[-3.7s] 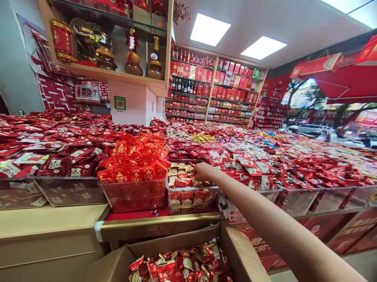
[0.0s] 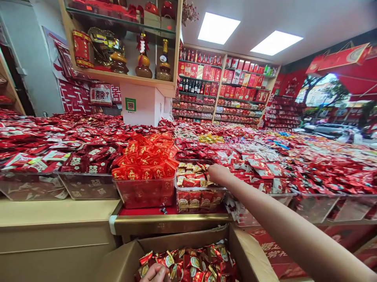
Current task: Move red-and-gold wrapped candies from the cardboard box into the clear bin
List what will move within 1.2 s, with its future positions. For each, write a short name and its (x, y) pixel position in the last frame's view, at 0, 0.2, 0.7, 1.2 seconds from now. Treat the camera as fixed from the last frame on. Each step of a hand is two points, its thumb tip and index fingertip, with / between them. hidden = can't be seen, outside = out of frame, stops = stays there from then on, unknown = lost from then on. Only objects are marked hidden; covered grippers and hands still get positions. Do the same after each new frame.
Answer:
right hand: (212, 176)/(209, 174) (212, 173)/(210, 174) outside (176, 255)/(180, 260)

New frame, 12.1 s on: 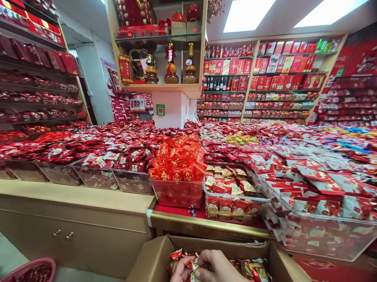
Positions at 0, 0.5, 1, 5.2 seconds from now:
red-and-gold wrapped candy: (193, 270) (192, 270) (195, 255) hidden
right hand: (199, 273)/(198, 273) (200, 265)/(200, 269) (202, 245)/(203, 255) outside

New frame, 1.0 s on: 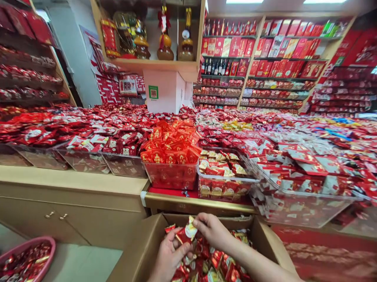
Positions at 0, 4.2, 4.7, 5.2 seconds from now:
right hand: (193, 224)/(194, 232) (201, 267)/(194, 262) unknown

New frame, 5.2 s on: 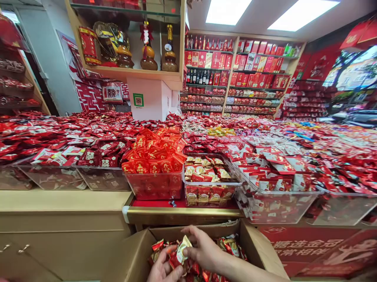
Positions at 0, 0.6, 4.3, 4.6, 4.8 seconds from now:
red-and-gold wrapped candy: hidden hidden (180, 267) (178, 257) (178, 253)
right hand: (187, 252)/(181, 234) (186, 244)/(185, 237) (191, 281)/(190, 268) (183, 263)/(183, 263) (183, 247)/(184, 258)

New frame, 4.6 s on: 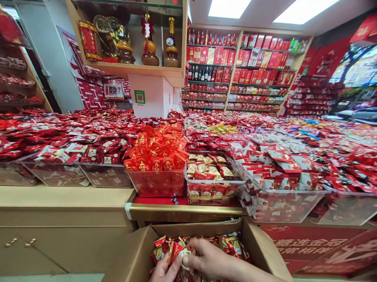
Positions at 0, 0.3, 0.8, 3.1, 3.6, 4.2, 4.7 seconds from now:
red-and-gold wrapped candy: hidden hidden hidden hidden hidden (173, 260) (176, 250)
left hand: (179, 256)/(186, 249) (177, 249)/(185, 251) (176, 250)/(181, 263) unknown
right hand: (185, 260)/(185, 260) (185, 245)/(186, 256) (181, 261)/(190, 254) (221, 171)/(218, 169) (194, 227)/(195, 221) (178, 268)/(181, 260) (178, 258)/(185, 258)

